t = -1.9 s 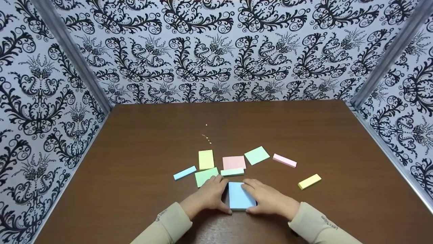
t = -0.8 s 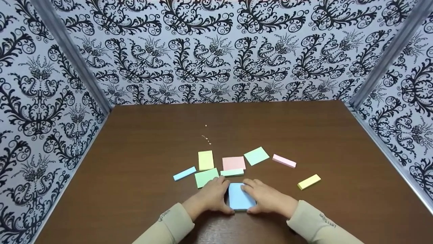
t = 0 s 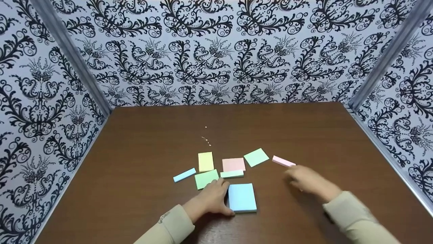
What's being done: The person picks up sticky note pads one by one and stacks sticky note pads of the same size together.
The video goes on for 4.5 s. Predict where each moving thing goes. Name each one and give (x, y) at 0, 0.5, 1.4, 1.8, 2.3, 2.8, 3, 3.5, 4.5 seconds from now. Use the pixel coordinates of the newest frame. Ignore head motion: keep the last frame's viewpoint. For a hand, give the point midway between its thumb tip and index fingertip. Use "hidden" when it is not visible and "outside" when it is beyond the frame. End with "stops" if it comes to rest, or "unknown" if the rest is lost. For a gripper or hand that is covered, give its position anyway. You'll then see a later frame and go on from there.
narrow yellow sticky note pad: (308, 183) (307, 184) (272, 185) (265, 184) (268, 183) (266, 182) (266, 181) (261, 177) (258, 175)
left hand: (234, 201) (235, 198) (236, 196) (237, 196) (240, 185) (254, 180) (255, 180) (248, 175) (246, 179)
right hand: (290, 183) (308, 185) (271, 186) (263, 185) (280, 184) (278, 184) (277, 183) (273, 179) (270, 178)

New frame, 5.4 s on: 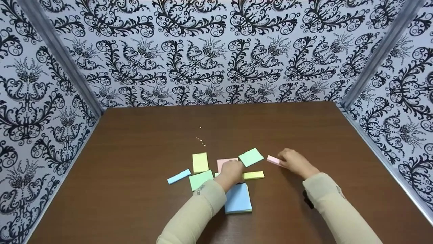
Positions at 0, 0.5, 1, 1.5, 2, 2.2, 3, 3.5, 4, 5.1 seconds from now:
narrow pink sticky note pad: (277, 161) (276, 164) (264, 167) (255, 173) stops
right hand: (280, 162) (284, 168) (272, 170) (260, 176) stops

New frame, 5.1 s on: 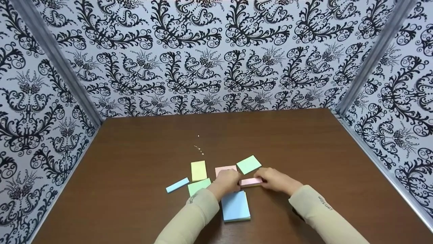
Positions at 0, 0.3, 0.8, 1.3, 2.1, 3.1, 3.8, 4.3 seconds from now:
left hand: (239, 188) (239, 188) (239, 189) (239, 188) (208, 177) (203, 184) (218, 185) (218, 188)

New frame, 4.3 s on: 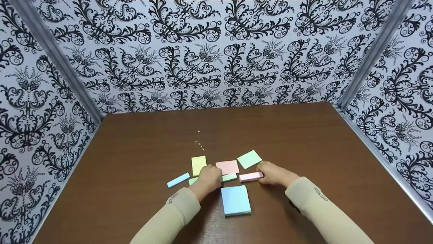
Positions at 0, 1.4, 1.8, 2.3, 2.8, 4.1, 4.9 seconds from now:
narrow green sticky note pad: (227, 178) (227, 175) (222, 177) (223, 179) (224, 178) (227, 174) (253, 173)
pink rectangular sticky note pad: (227, 167) (227, 163) (221, 162) stops
green rectangular sticky note pad: (194, 181) hidden hidden hidden (205, 189) (204, 190) (197, 184)
left hand: (219, 182) (223, 182) (222, 182) (224, 180) (221, 177) (221, 177) (248, 177)

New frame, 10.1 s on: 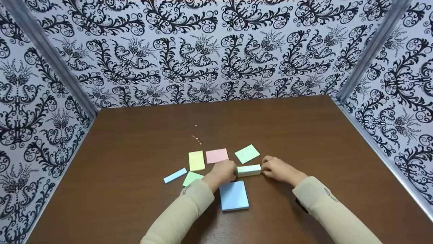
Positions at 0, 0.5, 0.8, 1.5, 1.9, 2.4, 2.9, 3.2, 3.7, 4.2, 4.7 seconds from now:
left hand: (236, 178) (234, 178) (215, 172) (212, 197) (215, 197) (216, 195) (216, 192) (215, 194) (216, 193) (213, 205) (216, 208)
right hand: (264, 174) (265, 173) (265, 173) (253, 189) (250, 190) (251, 190) (250, 190) (250, 189) (251, 189) (256, 203) (252, 207)

